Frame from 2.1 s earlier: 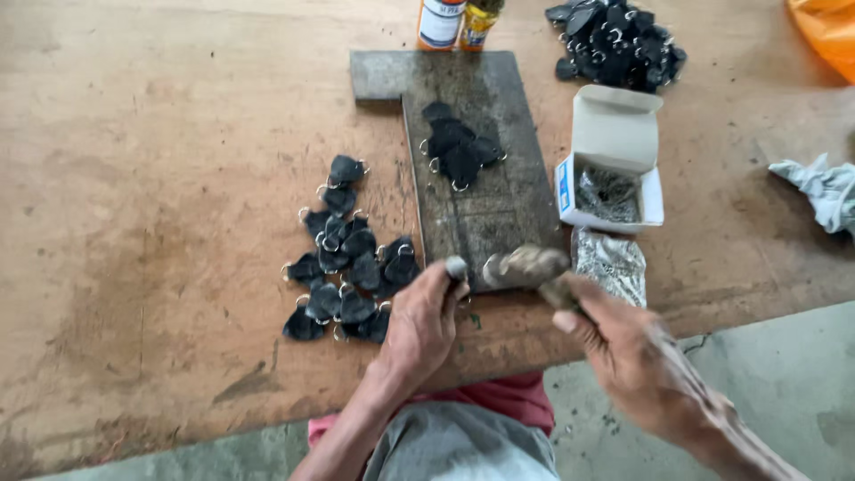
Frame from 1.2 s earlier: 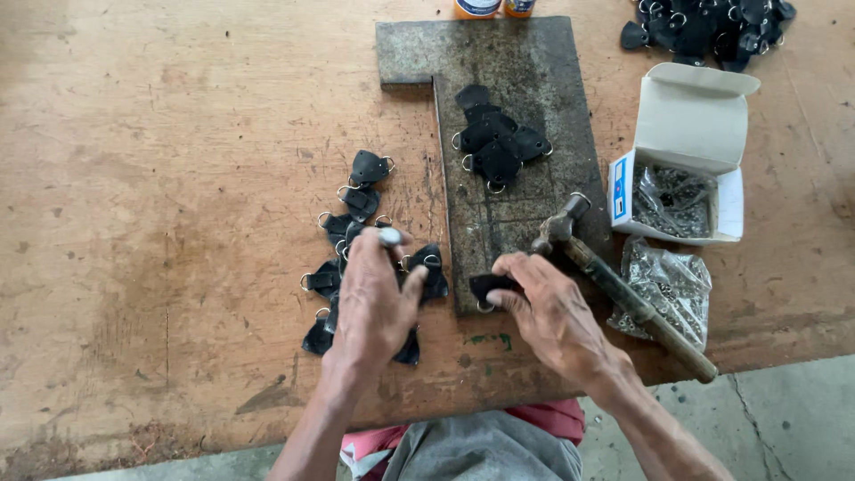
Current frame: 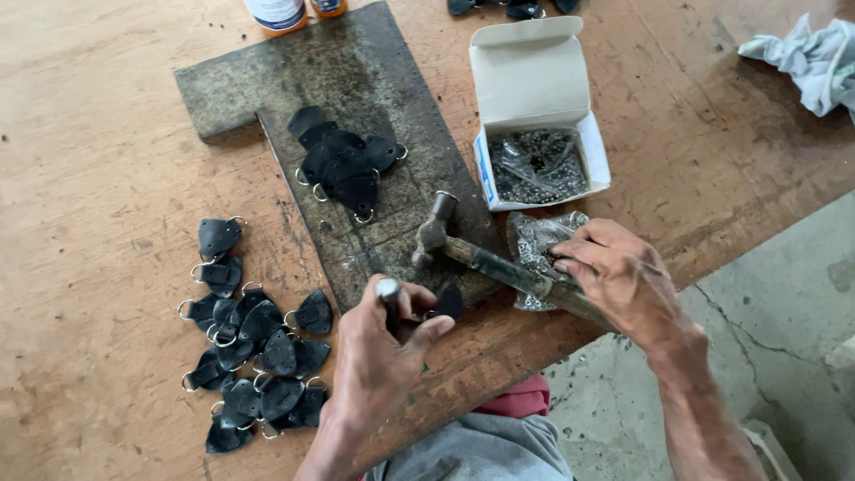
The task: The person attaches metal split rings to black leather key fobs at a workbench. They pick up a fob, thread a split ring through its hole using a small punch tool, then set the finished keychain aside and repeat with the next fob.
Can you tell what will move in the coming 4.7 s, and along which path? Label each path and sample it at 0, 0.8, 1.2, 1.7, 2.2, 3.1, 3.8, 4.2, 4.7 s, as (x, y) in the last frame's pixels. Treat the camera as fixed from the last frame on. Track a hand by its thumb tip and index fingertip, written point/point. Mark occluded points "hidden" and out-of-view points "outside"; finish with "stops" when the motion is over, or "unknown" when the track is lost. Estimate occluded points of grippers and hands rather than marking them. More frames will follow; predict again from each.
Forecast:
steel punch tool: (390, 305) (436, 340) (429, 352) (428, 353) (418, 331) (414, 298) (412, 296) (413, 294) (401, 299)
black leather key fob: (446, 303) (496, 317) (493, 333) (485, 332) (486, 327) (484, 301) (483, 293) (481, 291) (473, 289)
left hand: (445, 318)/(408, 315) (475, 322)/(449, 330) (471, 328)/(448, 335) (465, 327)/(447, 335) (468, 327)/(438, 334) (470, 311)/(430, 306) (463, 304)/(427, 303) (461, 305)/(429, 303) (453, 310)/(418, 309)
right hand: (559, 266)/(556, 257) (536, 292)/(533, 277) (490, 330)/(491, 298) (485, 328)/(484, 303) (495, 323)/(488, 302) (550, 160)/(541, 160) (552, 161)/(557, 169) (567, 177)/(558, 175) (540, 156)/(545, 161)

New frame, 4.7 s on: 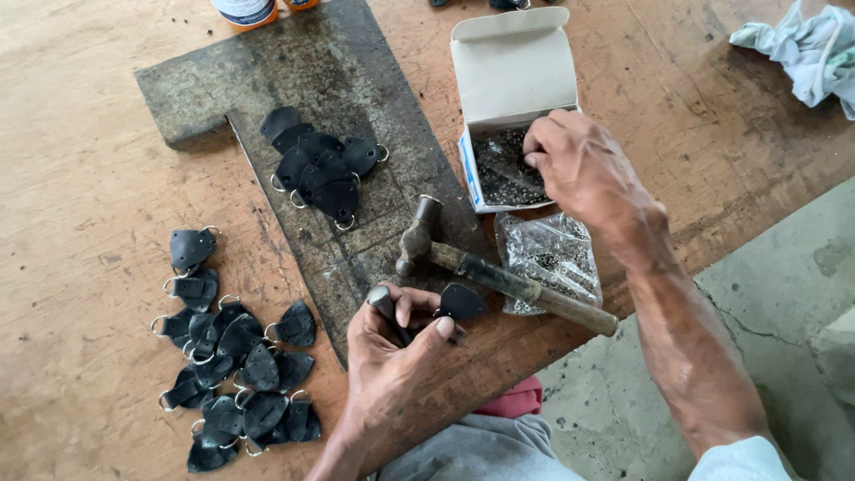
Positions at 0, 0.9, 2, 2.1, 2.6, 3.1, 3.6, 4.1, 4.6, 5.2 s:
ball-peen hammer: (500, 279) (500, 279) (500, 279) (500, 279) (500, 279) (500, 279) (500, 279) (500, 279) (500, 279) (515, 304)
steel punch tool: (389, 313) (344, 321) (358, 344) (358, 343) (353, 340) (361, 388) (275, 405) (264, 383) (336, 342) (368, 368)
black leather key fob: (462, 301) (410, 294) (410, 313) (416, 314) (422, 313) (418, 364) (361, 352) (355, 356) (364, 358) hidden
left hand: (443, 322)/(407, 323) (407, 322)/(374, 330) (406, 341)/(372, 353) (411, 340)/(379, 348) (415, 344)/(380, 349) (413, 391)/(388, 376) (323, 403)/(293, 395) (284, 397)/(282, 370) (353, 363)/(345, 343) (366, 385)/(362, 356)
right hand: (531, 157)/(536, 162) (422, 313)/(419, 305) (419, 316)/(423, 304) (424, 320)/(424, 315) (432, 327)/(435, 325) (434, 367)/(438, 346) (370, 330)/(351, 322) (374, 374)/(353, 318) (384, 351)/(357, 312) (462, 305)/(469, 291)

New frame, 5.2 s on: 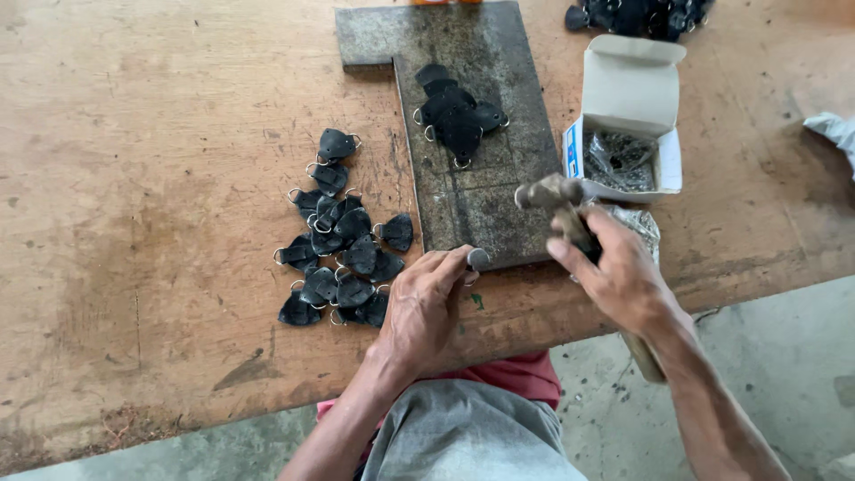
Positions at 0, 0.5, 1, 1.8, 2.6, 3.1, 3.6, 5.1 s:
ball-peen hammer: (594, 265) (775, 352) (598, 251) (576, 237) stops
steel punch tool: (474, 263) (480, 258) (442, 243) (376, 210) (457, 254) (466, 238) (444, 242) (515, 262)
black leather key fob: hidden hidden (465, 261) (463, 221) (472, 149) stops
black leather key fob: (395, 232) (395, 232) (395, 232) (395, 232) (460, 240) (478, 242) (467, 257) (542, 281)
left hand: (465, 279)/(474, 250) (473, 273)/(472, 251) (457, 257)/(451, 247) (389, 237)/(372, 209) (454, 248)/(456, 237) (488, 256)/(471, 220) (473, 252)/(470, 239) (530, 263)/(530, 250)
right hand: (560, 239)/(564, 236) outside/(811, 298) (577, 260)/(576, 216) (460, 218)/(476, 217) (620, 234)/(617, 229) (637, 240)/(640, 238) (631, 241)/(631, 232) (560, 274)/(559, 254)

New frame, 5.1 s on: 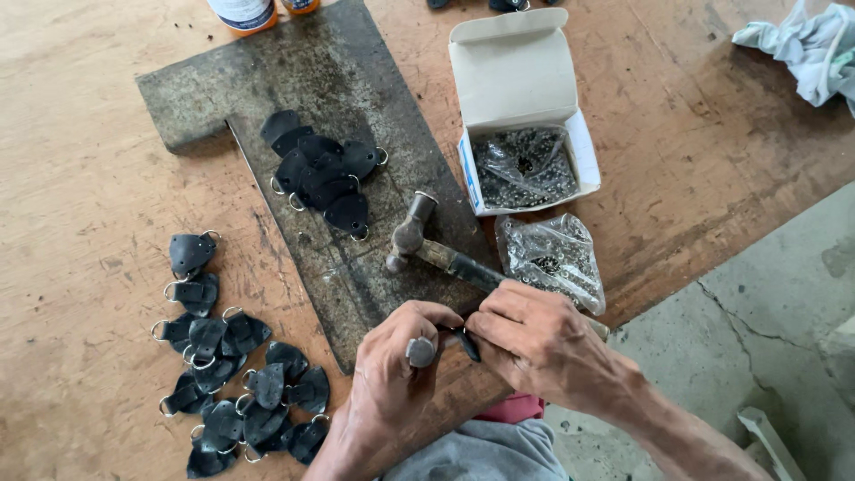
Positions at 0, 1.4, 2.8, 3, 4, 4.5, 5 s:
steel punch tool: (419, 355) (371, 304) (348, 347) (362, 355) (264, 366) (333, 343) (367, 349)
black leather key fob: (468, 343) (433, 285) (404, 323) (409, 330) (357, 355) (369, 357) hidden
left hand: (440, 343)/(430, 342) (430, 306)/(416, 294) (407, 343)/(375, 354) (401, 350)/(378, 362) (297, 376)/(280, 357) (352, 355)/(346, 346) (374, 361)/(361, 338)
right hand: (478, 346)/(468, 328) (536, 171)/(531, 168) (419, 330)/(416, 322) (415, 340)/(424, 312) (371, 335)/(354, 324) (374, 331)/(363, 313) (438, 272)/(455, 247)

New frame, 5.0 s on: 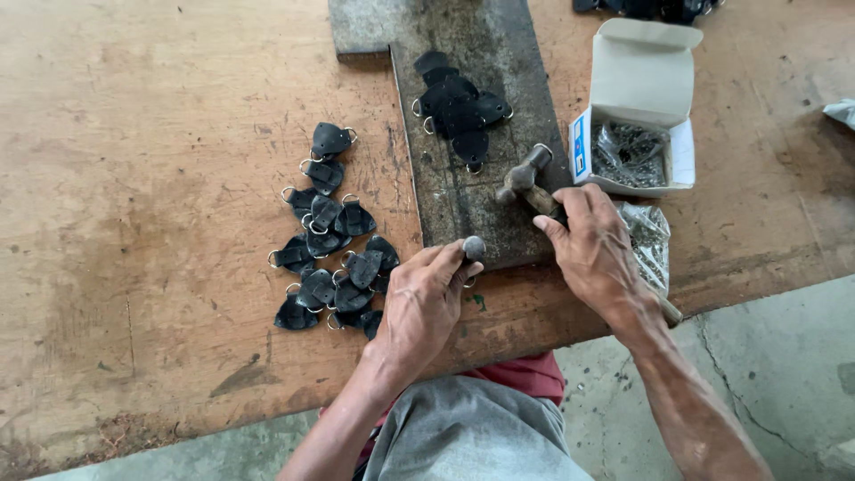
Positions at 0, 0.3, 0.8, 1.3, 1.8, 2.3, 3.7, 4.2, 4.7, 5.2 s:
ball-peen hammer: (585, 243) (620, 280) (789, 257) (593, 238) (577, 228) stops
steel punch tool: (470, 254) (473, 257) (479, 258) (424, 241) (368, 163) (378, 163) (443, 225) (503, 290) (493, 277) (486, 237)
black leather key fob: hidden hidden hidden (464, 262) (464, 263) (495, 90) stops
black leather key fob: (325, 175) (325, 175) (325, 175) (325, 175) hidden hidden (473, 227) (541, 272) (532, 262) (536, 243)
left hand: (471, 267)/(468, 242) (471, 272)/(470, 246) (476, 271)/(472, 250) (439, 252)/(438, 244) (369, 179)/(371, 172) (371, 182)/(361, 164) (483, 246)/(464, 224) (523, 275)/(518, 266) (518, 265)/(506, 259) (532, 258)/(517, 244)
right hand: (537, 217)/(555, 202) (609, 277)/(594, 273) (614, 329)/(603, 262) (546, 225)/(546, 180) (458, 274)/(471, 256) (469, 145)/(486, 113) (635, 243)/(638, 235) (565, 269)/(573, 237) (541, 281)/(544, 228) (643, 175)/(643, 169)

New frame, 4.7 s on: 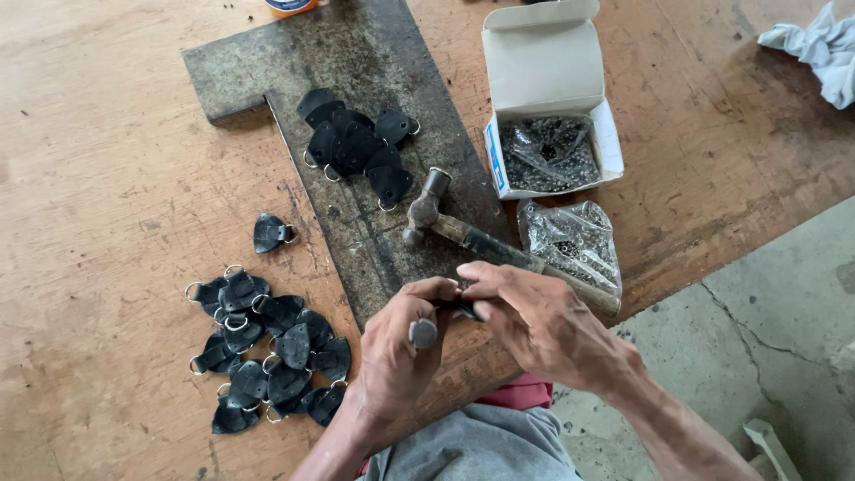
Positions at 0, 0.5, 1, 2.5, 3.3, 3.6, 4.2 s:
steel punch tool: (421, 337) (411, 287) (400, 282) (387, 299) (343, 327) (299, 329) (351, 307)
black leather key fob: (461, 309) (467, 279) (464, 264) (436, 277) (410, 317) (383, 312) (390, 310)
left hand: (448, 314)/(430, 316) (464, 299)/(446, 287) (454, 290)/(443, 284) (439, 302)/(419, 296) (401, 334)/(365, 324) (328, 342)/(316, 330) (371, 323)/(364, 312)
right hand: (477, 323)/(464, 271) (565, 176)/(563, 170) (553, 146)/(556, 150) (448, 291)/(457, 268) (429, 313)/(414, 297) (407, 294)/(389, 277) (424, 308)/(395, 289)

